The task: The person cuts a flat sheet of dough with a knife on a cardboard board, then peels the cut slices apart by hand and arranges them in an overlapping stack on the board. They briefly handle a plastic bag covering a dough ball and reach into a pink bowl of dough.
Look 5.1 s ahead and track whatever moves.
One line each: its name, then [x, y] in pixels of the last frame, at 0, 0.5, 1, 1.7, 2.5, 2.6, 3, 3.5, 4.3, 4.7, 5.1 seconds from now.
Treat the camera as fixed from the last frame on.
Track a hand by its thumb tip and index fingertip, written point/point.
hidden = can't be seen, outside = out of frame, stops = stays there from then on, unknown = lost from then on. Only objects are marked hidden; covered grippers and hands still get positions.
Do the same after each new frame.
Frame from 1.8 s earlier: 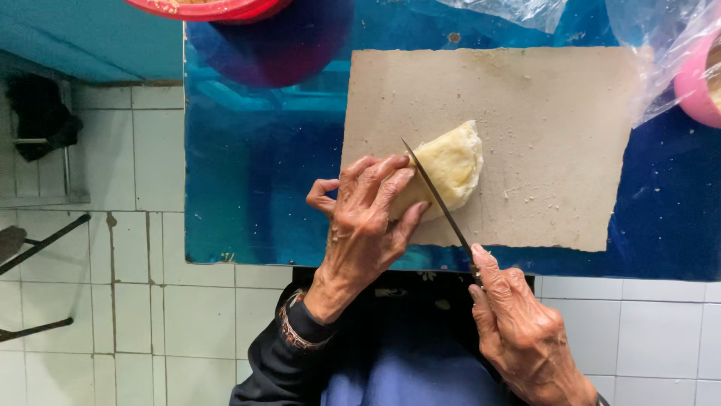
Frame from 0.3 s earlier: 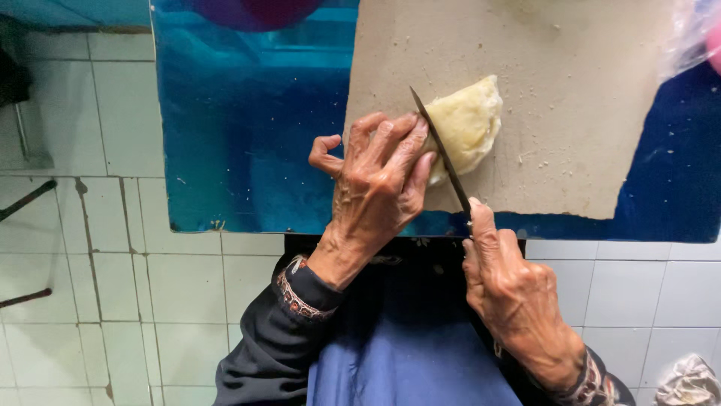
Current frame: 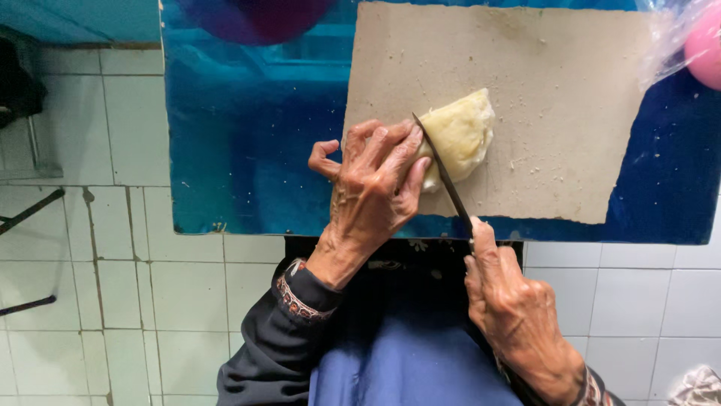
knife with dark handle: [453, 194] [444, 177] [442, 178] [478, 233] [633, 141] [629, 140] [626, 190] [616, 53] [619, 64] stops
stack of folded dough sheets: [451, 139] [443, 126] [433, 125] [437, 122] [440, 121] [441, 122] [442, 126] [450, 126] [446, 135] [496, 141] [410, 139]
left hand: [421, 163]/[419, 133] [420, 151]/[418, 124] [414, 140]/[409, 115] [423, 137]/[396, 90] [425, 139]/[406, 109] [425, 138]/[404, 108] [423, 141]/[403, 114] [426, 142]/[408, 114] [423, 144]/[415, 93] [420, 134]/[418, 99] [403, 119]/[402, 89]
right hand: [468, 260]/[478, 212] [454, 241]/[466, 197] [452, 247]/[463, 205] [486, 294]/[497, 252] [608, 208]/[640, 167] [607, 201]/[637, 161] [604, 242]/[630, 209] [573, 107]/[614, 63] [475, 134]/[465, 102] [517, 154]/[510, 113] [429, 148]/[430, 121]

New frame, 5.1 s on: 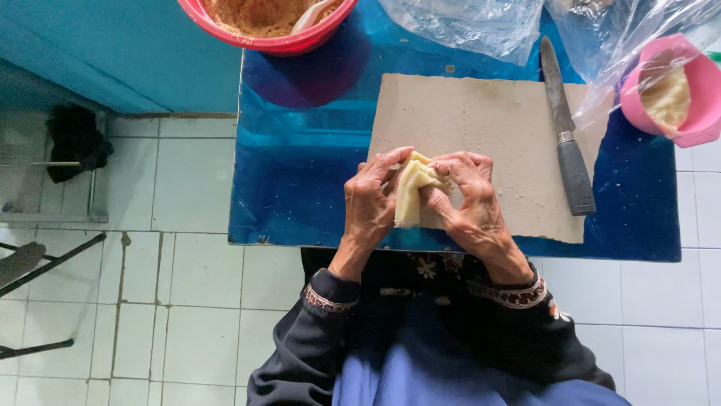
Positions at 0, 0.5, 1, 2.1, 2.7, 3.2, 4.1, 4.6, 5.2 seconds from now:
stack of folded dough sheets: [415, 186] [412, 174] [403, 172] [620, 119] [588, 28] [572, 27] hidden hidden hidden
empty clear plastic bag: [464, 25] [464, 25] [464, 25] [464, 25] [464, 25] [464, 25] [464, 25] outside [590, 248]
clear plastic bag containing dough: [608, 32] [608, 32] [608, 32] outside outside outside [610, 4] stops
left hand: [408, 171]/[407, 148] [411, 183]/[404, 147] [405, 174]/[397, 138] [547, 71]/[548, 63] [569, 121]/[581, 107] [552, 104]/[558, 102] [477, 86]/[481, 30] outside [429, 205]/[440, 190]
right hand: [430, 194]/[431, 172] [426, 189]/[428, 150] [394, 187]/[408, 150] [635, 116]/[648, 83] [564, 18]/outside [563, 24]/[575, 6] [609, 184]/[595, 184] [618, 174]/[601, 176] [625, 279]/[619, 244]

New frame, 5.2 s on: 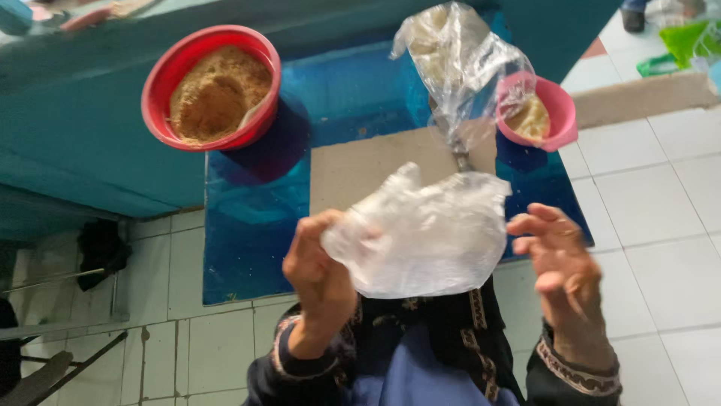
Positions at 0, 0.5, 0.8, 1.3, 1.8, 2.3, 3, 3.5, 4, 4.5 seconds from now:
empty clear plastic bag: [422, 235] [539, 378] [571, 330] [645, 319] [653, 402] [542, 291] outside outside outside outside
left hand: [343, 233]/[343, 220] [501, 368]/[515, 308] [538, 290]/[551, 293] [574, 400]/[638, 400] [597, 342]/[597, 310] [493, 222]/[495, 209] [507, 331]/[525, 298] [512, 330]/[531, 297] [510, 333]/[527, 303] [501, 334]/[519, 305]
right hand: [538, 266]/[534, 238] [604, 354]/[607, 342] [691, 345]/outside [587, 320]/[629, 286] outside/[620, 328] outside/[604, 354] outside outside outside outside

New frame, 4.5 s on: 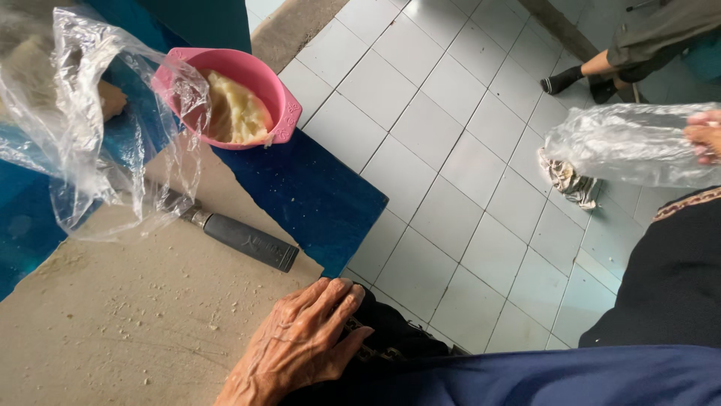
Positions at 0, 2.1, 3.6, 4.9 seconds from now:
stack of folded dough sheets: hidden hidden [81, 64] outside
clear plastic bag containing dough: [73, 107] [73, 107] outside [9, 98]
left hand: [364, 333]/[357, 295] [305, 270]/[253, 243] [157, 198]/[61, 168] outside
right hand: [638, 104]/[645, 109] [396, 120]/[384, 106] [78, 29]/[69, 29] outside

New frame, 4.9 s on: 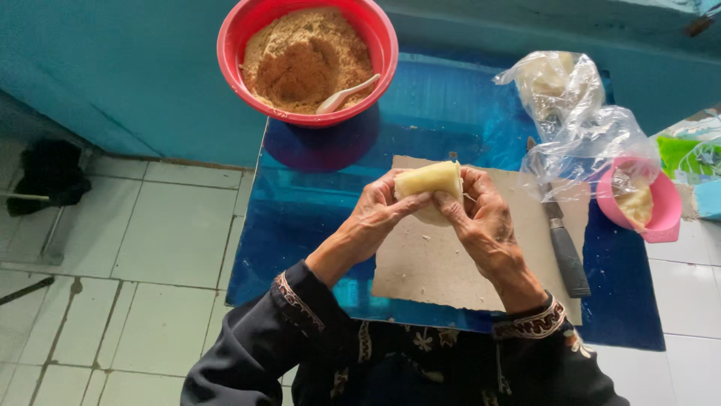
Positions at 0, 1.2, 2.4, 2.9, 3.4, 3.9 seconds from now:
knife with dark handle: [554, 217] [554, 217] [554, 217] [537, 242] outside [666, 147]
stack of folded dough sheets: [429, 187] [420, 198] [385, 162] [381, 163] [382, 165] [366, 172]
cardboard cutting board: [482, 239] [482, 239] [438, 265] stops
left hand: [424, 193]/[429, 179] [424, 204]/[423, 185] [378, 163]/[377, 152] [380, 164]/[376, 153] [380, 167]/[375, 156] [360, 175]/[356, 158]
right hand: [438, 195]/[448, 169] [443, 199]/[439, 195] [390, 340]/[401, 276] [519, 282]/[546, 245] outside [682, 172]/[688, 148]

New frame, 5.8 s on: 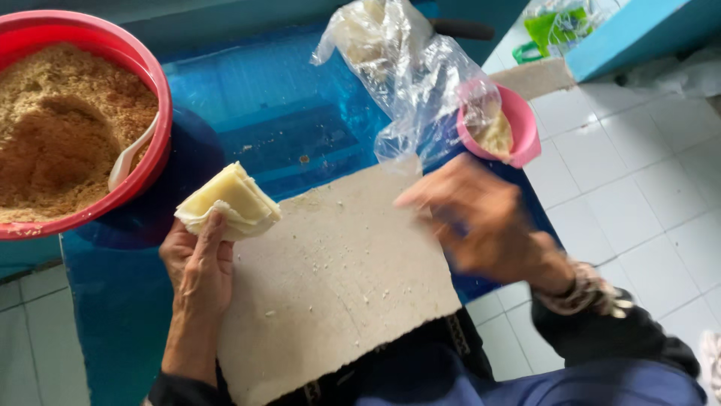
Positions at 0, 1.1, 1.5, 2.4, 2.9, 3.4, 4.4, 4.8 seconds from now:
stack of folded dough sheets: [229, 204] [280, 190] [280, 192] [266, 195] [261, 202] [257, 204] [229, 184] [233, 185]
small thin dough slice: hidden hidden [293, 189] [401, 264] [428, 270] [459, 290] [348, 208] [321, 206]
left hand: [217, 214]/[217, 195] [291, 208]/[281, 174] [287, 204]/[278, 175] [264, 200]/[259, 184] [260, 209]/[252, 192] [255, 210]/[250, 192] [225, 194]/[218, 178] [230, 192]/[221, 177]
right hand: [432, 205]/[425, 193] [296, 199]/[299, 194] [303, 199]/[304, 190] [427, 254]/[422, 234] [440, 283]/[428, 261] [479, 275]/[463, 278] [360, 211]/[362, 206] [339, 218]/[332, 216]

